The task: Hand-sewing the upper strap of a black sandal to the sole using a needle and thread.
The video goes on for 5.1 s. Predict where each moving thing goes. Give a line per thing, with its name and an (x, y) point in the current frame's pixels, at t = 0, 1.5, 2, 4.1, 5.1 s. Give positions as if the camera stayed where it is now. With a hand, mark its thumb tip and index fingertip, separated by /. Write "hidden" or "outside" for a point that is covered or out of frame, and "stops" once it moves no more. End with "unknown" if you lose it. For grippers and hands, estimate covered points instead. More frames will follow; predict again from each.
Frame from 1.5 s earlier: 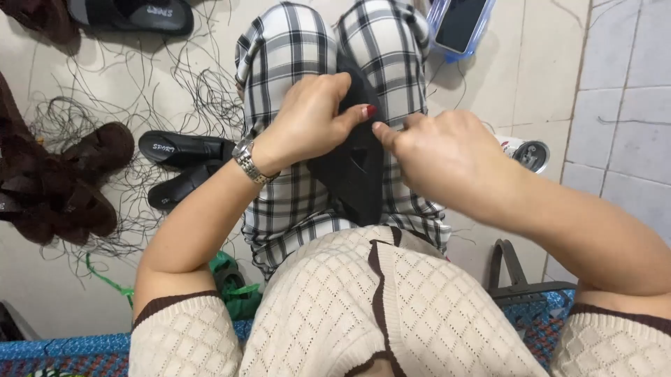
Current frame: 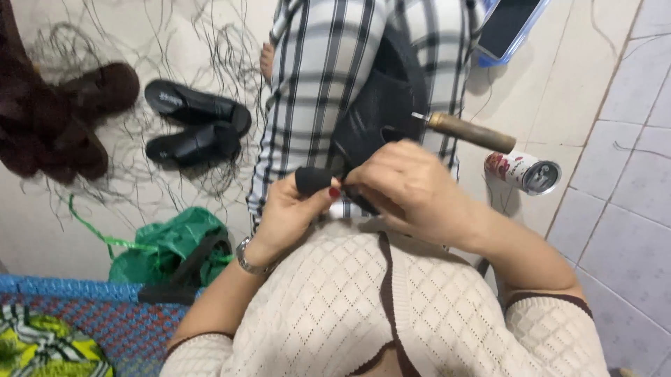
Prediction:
wooden-handled sewing awl: (467, 131) hidden hidden outside hidden
left hand: (336, 190)/(334, 192) (366, 166)/(355, 180) (369, 167)/(364, 157) (233, 165)/(223, 151) (207, 131)/(175, 126)
right hand: (357, 186)/(353, 185) (448, 118)/(452, 127) (461, 99)/(445, 105) (626, 91)/(639, 64) (466, 122)/(466, 87)

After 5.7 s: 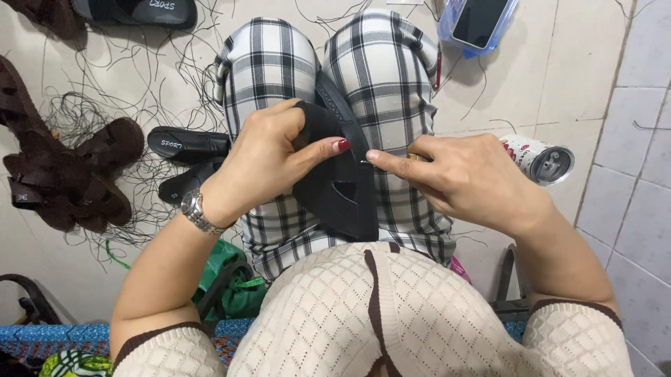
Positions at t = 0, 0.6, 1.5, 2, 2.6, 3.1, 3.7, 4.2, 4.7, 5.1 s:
wooden-handled sewing awl: (414, 158) (403, 157) (377, 168) (409, 184) (374, 153) (446, 232) (445, 182) outside (430, 160) (422, 174)
left hand: (339, 144)/(286, 150) (350, 141)/(300, 146) (289, 237)/(276, 220) (318, 241)/(313, 251) (345, 199)/(344, 176) (313, 210)/(306, 193) (298, 214)/(289, 199) (221, 231)/(209, 231) (280, 240)/(283, 213) (281, 255)/(283, 273)
right hand: (427, 164)/(372, 153) (424, 169)/(369, 150) (376, 174)/(373, 151) (332, 247)/(332, 213) (389, 141)/(390, 150) (470, 220)/(457, 208) (432, 170)/(422, 149) (552, 95)/(555, 69) (388, 139)/(392, 146) (383, 159)/(383, 167)

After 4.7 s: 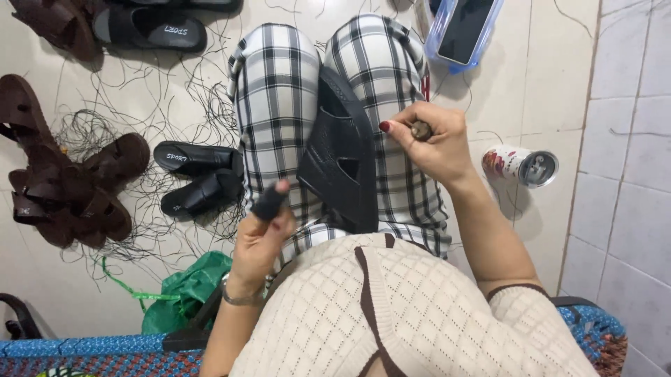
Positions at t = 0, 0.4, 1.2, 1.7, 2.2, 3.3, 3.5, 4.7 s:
black slide sandal: (341, 152) (341, 152) (342, 178) (359, 152) (369, 108) (348, 148) (342, 153) (342, 153)
wooden-handled sewing awl: (420, 130) (413, 141) (444, 157) hidden hidden (470, 43) (469, 78) hidden
left hand: (284, 221)/(288, 196) (285, 241)/(286, 260) (299, 219)/(291, 191) (322, 190)/(356, 175) (355, 145)/(379, 131) (309, 139)/(308, 137) (236, 178)/(268, 142) (306, 237)/(306, 224)
right hand: (383, 123)/(386, 129) (378, 140)/(379, 147) (400, 157)/(401, 160) (451, 121)/(444, 110) (446, 65)/(457, 65) (447, 48)/(464, 32) (445, 83)/(450, 67) (376, 142)/(358, 98)

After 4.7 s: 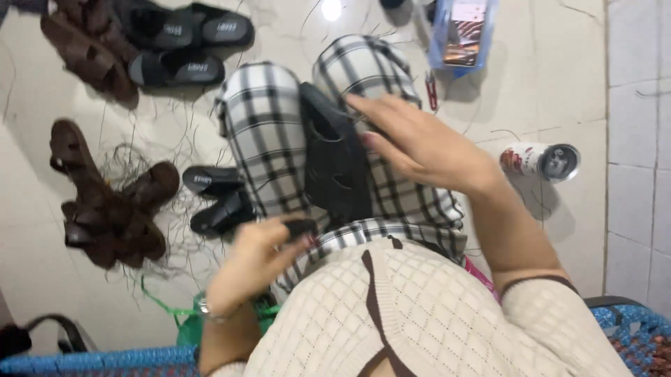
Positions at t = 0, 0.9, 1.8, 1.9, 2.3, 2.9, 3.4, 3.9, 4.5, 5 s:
wooden-handled sewing awl: hidden (394, 155) (393, 166) (387, 163) (401, 169) (369, 166) (371, 171) (370, 169) (436, 173) (430, 176)
left hand: (310, 238)/(310, 226) (333, 125)/(306, 119) (344, 113)/(310, 112) (345, 112)/(311, 112) (348, 116)/(312, 112) (340, 126)/(317, 111) (303, 166)/(281, 172) (320, 165)/(323, 157) (294, 149)/(297, 134) (312, 156)/(317, 149)
right hand: (363, 141)/(343, 103) (392, 160)/(355, 148) (413, 180)/(367, 145) (405, 176)/(364, 144) (401, 187)/(368, 148) (361, 173)/(364, 153) (369, 181)/(339, 163) (369, 181)/(338, 163) (401, 196)/(402, 166) (438, 169)/(423, 159)

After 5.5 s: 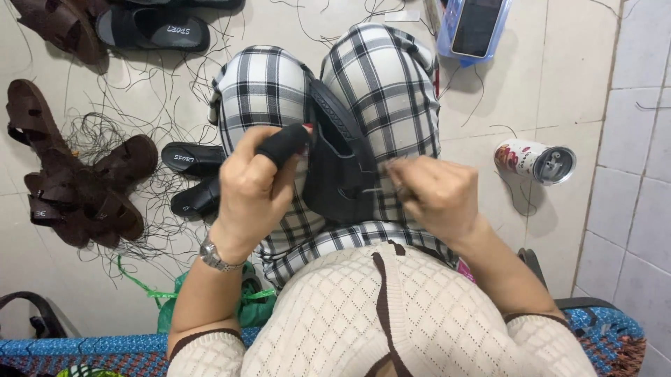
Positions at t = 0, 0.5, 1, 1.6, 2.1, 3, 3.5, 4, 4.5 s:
wooden-handled sewing awl: (401, 191) (434, 185) (409, 185) (415, 162) (415, 158) (377, 169) (382, 176) (395, 179) (426, 183)
left hand: (282, 151)/(282, 151) (308, 167)/(302, 154) (267, 132)/(297, 130) (330, 135)/(296, 129) (353, 126)/(313, 118) (357, 126)/(324, 111) (307, 203)/(310, 190) (328, 173)/(333, 161) (317, 163)/(319, 140)
right hand: (405, 171)/(398, 164) (438, 162)/(427, 157) (376, 173)/(375, 182) (405, 170)/(378, 153) (413, 159)/(375, 149) (377, 174)/(376, 159) (383, 186)/(352, 168) (402, 199)/(361, 172) (391, 189)/(393, 173)

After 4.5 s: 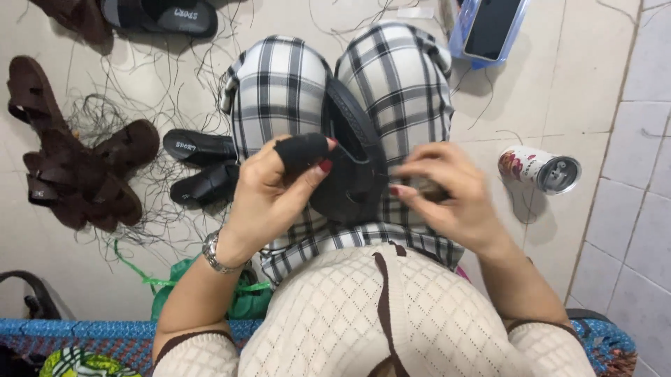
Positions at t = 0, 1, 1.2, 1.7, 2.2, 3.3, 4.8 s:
wooden-handled sewing awl: (432, 192) (475, 173) (427, 185) (414, 179) (441, 177) (403, 170) hidden
left hand: (324, 167)/(327, 144) (272, 156)/(259, 130) (309, 185)/(277, 198) (299, 142)/(304, 166) (375, 124)/(344, 106) (371, 115)/(340, 101) (333, 167)/(328, 161)
right hand: (396, 195)/(399, 180) (482, 154)/(478, 161) (402, 171)/(401, 181) (401, 184)/(386, 163) (442, 179)/(400, 160) (404, 188)/(386, 151) (410, 207)/(400, 176)

